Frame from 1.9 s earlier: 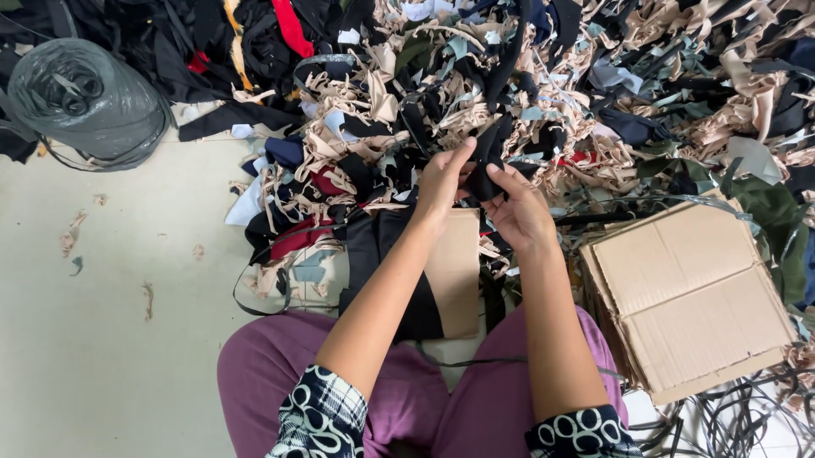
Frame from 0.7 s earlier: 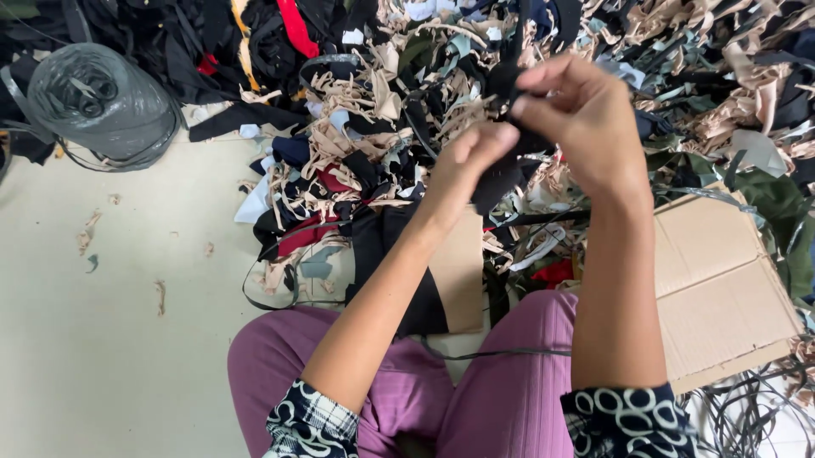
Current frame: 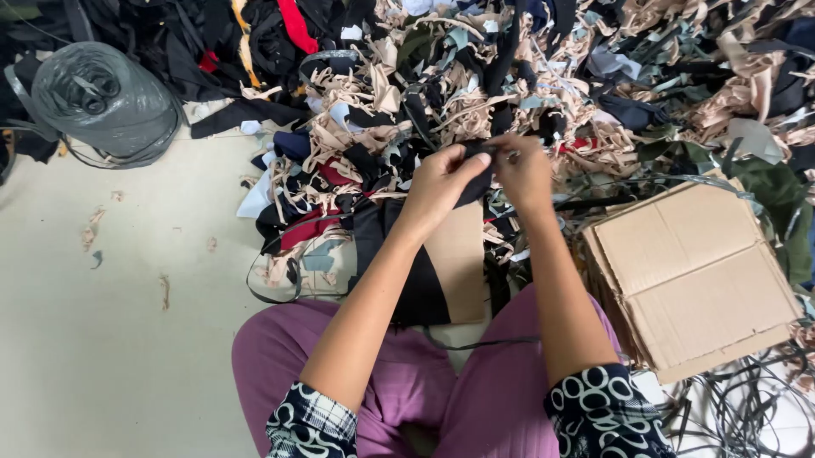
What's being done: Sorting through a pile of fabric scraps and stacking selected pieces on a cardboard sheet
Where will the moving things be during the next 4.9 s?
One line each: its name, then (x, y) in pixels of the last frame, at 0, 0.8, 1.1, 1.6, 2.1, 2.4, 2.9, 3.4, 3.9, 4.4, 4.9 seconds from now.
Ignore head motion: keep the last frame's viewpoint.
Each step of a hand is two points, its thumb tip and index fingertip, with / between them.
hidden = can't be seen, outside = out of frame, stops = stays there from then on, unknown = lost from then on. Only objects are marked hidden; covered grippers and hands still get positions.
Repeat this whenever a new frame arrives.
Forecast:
wide black fabric piece: (475, 176) (430, 244) (434, 230) (433, 243) (437, 245) (433, 239) (428, 240) (430, 245) (428, 243) (438, 215) (439, 250)
left hand: (487, 161)/(480, 170) (430, 210)/(426, 199) (424, 200)/(420, 191) (424, 210)/(423, 201) (436, 235)/(423, 229) (434, 253)/(431, 249) (451, 282)/(442, 265) (436, 296)/(435, 279) (443, 304)/(438, 269) (467, 246)/(458, 233) (496, 140)/(493, 124)
right hand: (499, 152)/(491, 135) (450, 201)/(425, 210) (424, 252)/(431, 242) (440, 206)/(450, 189) (438, 197)/(441, 187) (436, 199)/(437, 192) (429, 206)/(433, 188) (428, 211)/(434, 195) (424, 218)/(423, 208) (461, 177)/(462, 172) (501, 123)/(513, 114)

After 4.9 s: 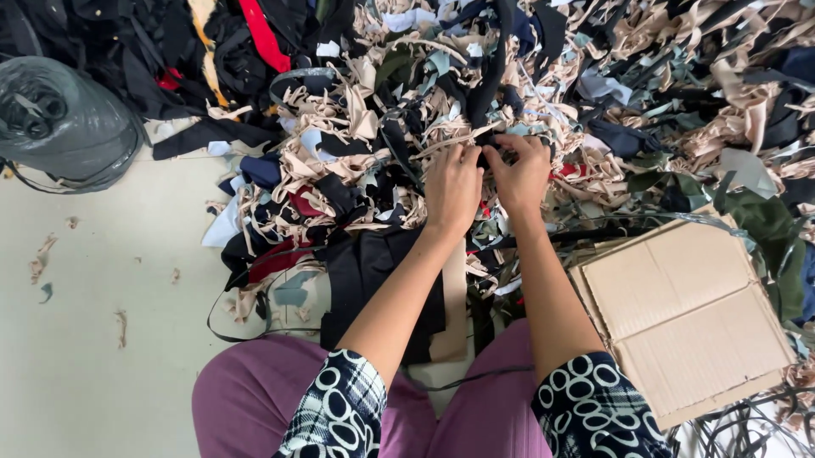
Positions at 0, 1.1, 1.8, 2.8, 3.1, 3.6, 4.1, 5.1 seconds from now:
long black fabric strip: (489, 146) (500, 135) (541, 95) (444, 297) (440, 315) (453, 307) stops
left hand: (479, 170)/(476, 153) (492, 132)/(499, 131) (527, 118)/(529, 108) (436, 335)/(439, 331) (430, 329)/(431, 325) (444, 339)/(450, 332) (432, 323)/(443, 314) (435, 280)/(437, 253)
right hand: (485, 152)/(497, 142) (484, 154)/(495, 124) (496, 132)/(502, 147) (437, 272)/(446, 241) (433, 304)/(431, 295) (438, 264)/(439, 251) (433, 250)/(433, 237) (454, 258)/(460, 251)

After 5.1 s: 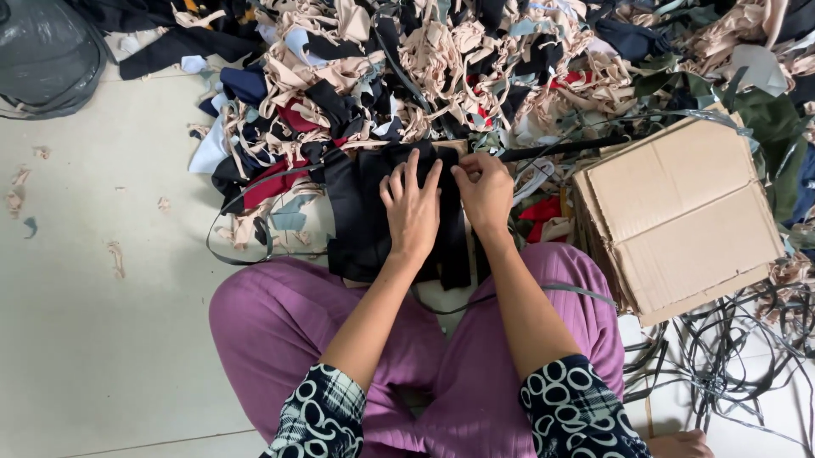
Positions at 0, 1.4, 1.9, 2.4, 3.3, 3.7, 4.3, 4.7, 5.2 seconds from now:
long black fabric strip: (452, 219) (449, 212) (452, 220) (448, 212) (430, 181) stops
bunch of beige fabric scraps: hidden hidden hidden hidden (439, 50) (434, 63) (438, 49) (383, 191) (384, 195)
left hand: (438, 194)/(439, 164) (442, 192)/(441, 145) (449, 194)/(445, 147) (441, 222)/(438, 173) (427, 73)/(421, 42) (414, 64)/(419, 55) (422, 73)/(419, 60) (365, 202)/(368, 192) (371, 194)/(371, 179)
right hand: (456, 170)/(462, 162) (441, 241)/(455, 226) (452, 259)/(471, 234) (455, 256)/(455, 227) (449, 70)/(450, 24) (448, 69)/(440, 53) (447, 55)/(451, 37) (397, 198)/(384, 177) (398, 186)/(385, 176)

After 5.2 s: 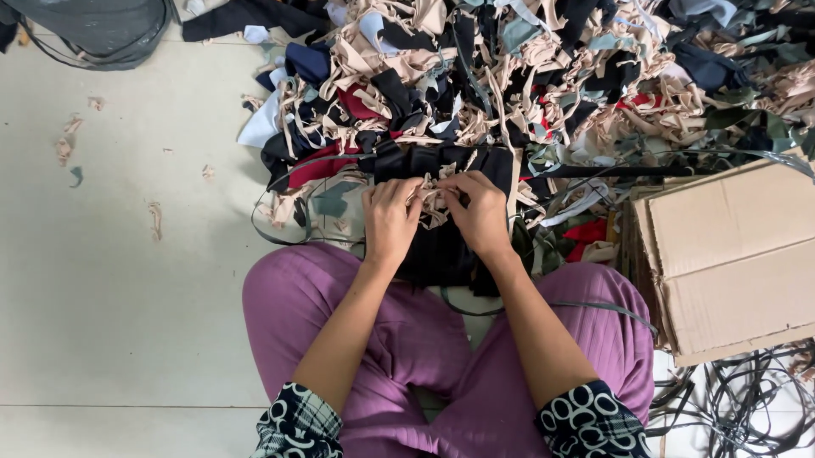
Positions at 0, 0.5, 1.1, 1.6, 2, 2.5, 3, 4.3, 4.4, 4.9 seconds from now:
bunch of beige fabric scraps: (432, 200) (421, 188) (422, 190) (419, 190) (421, 181) (423, 178) (427, 176) (430, 178) (439, 179) (424, 182)
left hand: (417, 196)/(420, 181) (402, 178)/(404, 168) (412, 192)/(410, 162) (398, 195)/(408, 163) (412, 214)/(421, 182) (429, 221)/(426, 173) (436, 222)/(422, 179) (428, 205)/(419, 180) (439, 187)/(431, 167) (469, 125)/(469, 117)
right hand: (447, 192)/(437, 181) (438, 173)/(440, 153) (443, 183)/(436, 165) (430, 182)/(421, 168) (432, 192)/(430, 178) (446, 184)/(433, 168) (452, 205)/(437, 179) (454, 184)/(441, 172) (473, 159)/(461, 145) (482, 123)/(479, 116)

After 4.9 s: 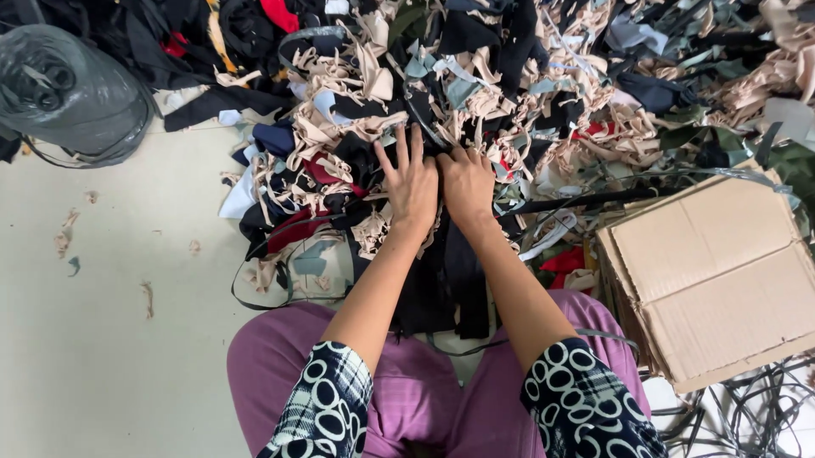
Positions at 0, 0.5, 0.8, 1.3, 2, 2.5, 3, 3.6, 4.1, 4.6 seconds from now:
small bunch of beige fabric scraps: (446, 155) (448, 158) (449, 140) (435, 187) (385, 291) (389, 295) (392, 294) (383, 300) (376, 302) (375, 293)
left hand: (429, 172)/(428, 164) (433, 152)/(431, 145) (437, 153)/(443, 120) (427, 189)/(430, 190) (383, 326)/(380, 288) (370, 311)/(364, 281) (379, 299)/(376, 295) (371, 307)/(365, 296) (374, 297)/(361, 286) (372, 293)/(367, 290)
right hand: (445, 166)/(441, 160) (464, 157)/(458, 142) (464, 138)/(455, 126) (454, 182)/(441, 172) (406, 310)/(393, 284) (417, 299)/(408, 270) (404, 294)/(407, 291) (400, 306)/(399, 300) (391, 301)/(394, 289) (393, 299)/(378, 279)

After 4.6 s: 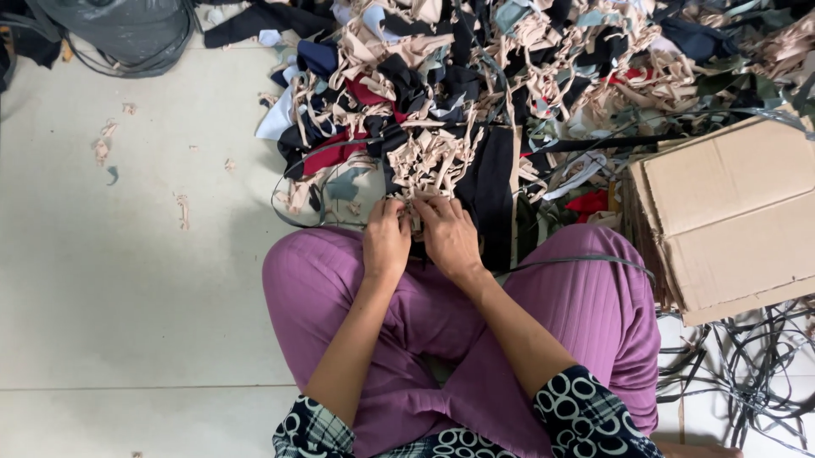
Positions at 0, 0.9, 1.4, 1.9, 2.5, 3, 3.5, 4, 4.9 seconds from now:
bunch of beige and grey-green scraps: hidden (548, 42) (539, 51) (522, 109) (478, 168) (492, 166) (486, 160) (483, 167) (476, 159)
tapered black fabric scrap: hidden hidden hidden hidden (520, 87) (516, 84) (539, 67) (557, 49) (561, 46)
left hand: (406, 216)/(402, 212) (528, 48)/(540, 13) (526, 37)/(528, 33) (504, 110)/(517, 99) (450, 180)/(442, 154) (489, 197)/(489, 164) (469, 170)/(465, 149) (447, 167)/(448, 162) (458, 173)/(466, 139)
right hand: (427, 221)/(414, 201) (555, 54)/(554, 35) (540, 53)/(541, 37) (528, 108)/(532, 92) (510, 175)/(492, 141) (520, 89)/(543, 78) (498, 155)/(508, 123) (543, 119)/(557, 85) (491, 153)/(495, 132)

